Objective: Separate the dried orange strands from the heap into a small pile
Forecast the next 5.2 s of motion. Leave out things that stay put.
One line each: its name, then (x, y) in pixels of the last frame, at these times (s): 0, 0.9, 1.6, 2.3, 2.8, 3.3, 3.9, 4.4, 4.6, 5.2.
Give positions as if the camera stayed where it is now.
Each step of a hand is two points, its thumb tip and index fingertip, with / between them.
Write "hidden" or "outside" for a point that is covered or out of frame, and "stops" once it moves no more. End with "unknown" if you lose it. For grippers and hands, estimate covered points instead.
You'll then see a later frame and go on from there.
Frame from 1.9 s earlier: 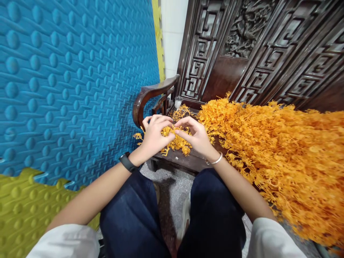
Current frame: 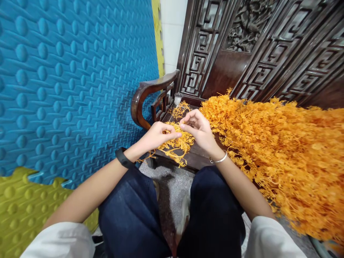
orange branching sprig: (169, 147) (173, 163) (175, 143) (178, 133) (172, 125) (180, 113) (161, 168) (155, 160) (162, 154) (165, 151)
left hand: (183, 135)/(174, 142) (184, 145)/(172, 153) (178, 133)/(176, 131) (170, 119)/(165, 120) (170, 122)/(170, 121) (146, 95)/(162, 108) (178, 122)/(189, 133) (181, 149)/(185, 141) (181, 141)/(180, 144) (185, 141)/(177, 140)
right hand: (180, 125)/(187, 122) (210, 113)/(217, 112) (186, 130)/(183, 128) (202, 114)/(198, 112) (166, 142)/(159, 140) (221, 111)/(205, 109) (176, 147)/(171, 140) (178, 139)/(177, 131) (180, 142)/(178, 133) (182, 136)/(183, 132)

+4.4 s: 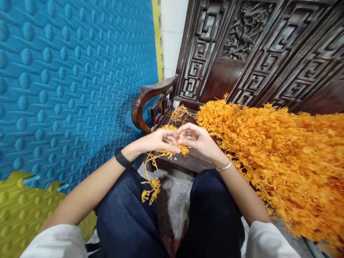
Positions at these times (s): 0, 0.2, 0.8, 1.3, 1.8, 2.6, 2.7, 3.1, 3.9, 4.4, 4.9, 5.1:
orange branching sprig: (156, 163) (162, 157) (165, 154) (163, 153) (162, 150) (157, 159) (157, 159) (151, 158) (169, 141) (176, 141) stops
left hand: (181, 152)/(184, 144) (181, 144)/(180, 147) (184, 144)/(176, 143) (182, 140)/(180, 144) (181, 138)/(181, 140) (182, 139)/(179, 144) (182, 139)/(179, 146) (175, 132)/(173, 138) (180, 124)/(177, 124) (178, 119)/(176, 120) (177, 122)/(176, 122) (180, 125)/(178, 125)
right hand: (178, 143)/(177, 135) (180, 145)/(178, 137) (182, 139)/(183, 136) (182, 137)/(179, 134) (183, 137)/(182, 136) (180, 136)/(183, 134) (189, 126)/(191, 126) (205, 122)/(207, 121) (188, 130)/(188, 130) (190, 127)/(196, 123) (189, 125)/(186, 123) (184, 130)/(179, 125)

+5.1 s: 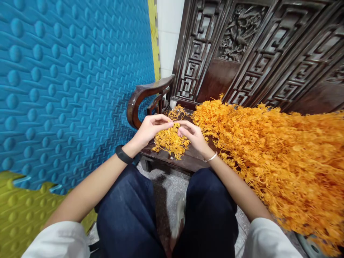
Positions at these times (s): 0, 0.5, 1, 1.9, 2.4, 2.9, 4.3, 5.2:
orange branching sprig: (171, 140) (165, 146) (166, 145) (159, 148) (163, 148) (147, 146) (157, 144) (164, 144)
left hand: (175, 125)/(173, 124) (177, 126)/(174, 124) (175, 118)/(178, 129) (178, 135)/(177, 133) (179, 140)/(175, 135) (182, 135)/(178, 140) (171, 127)/(169, 130) (163, 119)/(165, 121)
right hand: (179, 129)/(174, 125) (179, 130)/(175, 128) (178, 129)/(180, 130) (180, 130)/(184, 128) (178, 133)/(181, 130) (182, 130)/(186, 130) (182, 128)/(183, 128) (182, 133)/(180, 133)

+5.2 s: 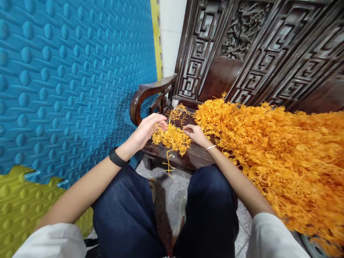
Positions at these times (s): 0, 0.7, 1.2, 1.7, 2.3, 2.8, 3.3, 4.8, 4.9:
orange branching sprig: (166, 142) (157, 140) (158, 143) (154, 142) (151, 139) (149, 133) (155, 129) (161, 151) (165, 144)
left hand: (165, 118)/(167, 120) (150, 125)/(149, 121) (155, 131)/(153, 127) (155, 130)/(155, 125) (152, 126)/(150, 121) (142, 123)/(144, 113) (158, 124)/(156, 116) (170, 128)/(172, 120) (172, 128)/(170, 121)
right hand: (184, 132)/(182, 132) (140, 188)/(141, 183) unknown

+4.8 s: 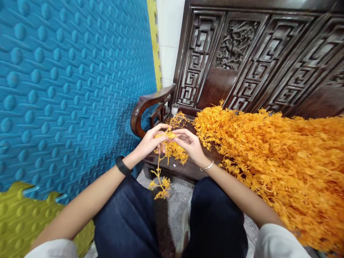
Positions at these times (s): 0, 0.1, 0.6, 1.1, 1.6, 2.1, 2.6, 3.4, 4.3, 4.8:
orange branching sprig: (162, 161) (166, 154) (165, 156) (158, 159) (158, 165) (160, 163) (165, 168) (182, 172) (182, 150) (176, 149)
left hand: (171, 138)/(172, 129) (172, 138)/(170, 131) (175, 138)/(174, 140) (173, 135)/(170, 142) (177, 143)/(175, 144) (179, 142)/(177, 146) (180, 144)/(176, 151) (191, 151)/(190, 158) (176, 137)/(177, 133) (169, 127)/(170, 132)
right hand: (174, 138)/(173, 133) (175, 137)/(175, 133) (172, 148)/(170, 139) (175, 141)/(178, 138) (178, 135)/(182, 135) (179, 133)/(183, 132) (180, 132)/(182, 132) (186, 132)/(189, 131) (188, 129)/(184, 132) (182, 134)/(180, 131)

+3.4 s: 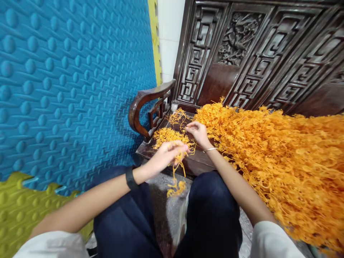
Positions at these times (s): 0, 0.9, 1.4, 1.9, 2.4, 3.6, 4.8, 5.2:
orange branching sprig: (178, 166) (180, 145) (173, 144) (178, 128) (181, 125) (162, 171) (162, 149) (158, 146)
left hand: (188, 146)/(187, 153) (173, 132)/(175, 128) (167, 122)/(168, 127) (158, 114)/(168, 123) (171, 129)/(172, 123) (178, 149)/(173, 157) (161, 124)/(164, 132) (149, 115)/(157, 126)
right hand: (184, 128)/(188, 127) (185, 124)/(182, 128) (180, 129)/(177, 126) (190, 121)/(190, 124) (206, 120)/(208, 115) (184, 146)/(186, 140) (183, 129)/(179, 132) (175, 157)/(166, 149)

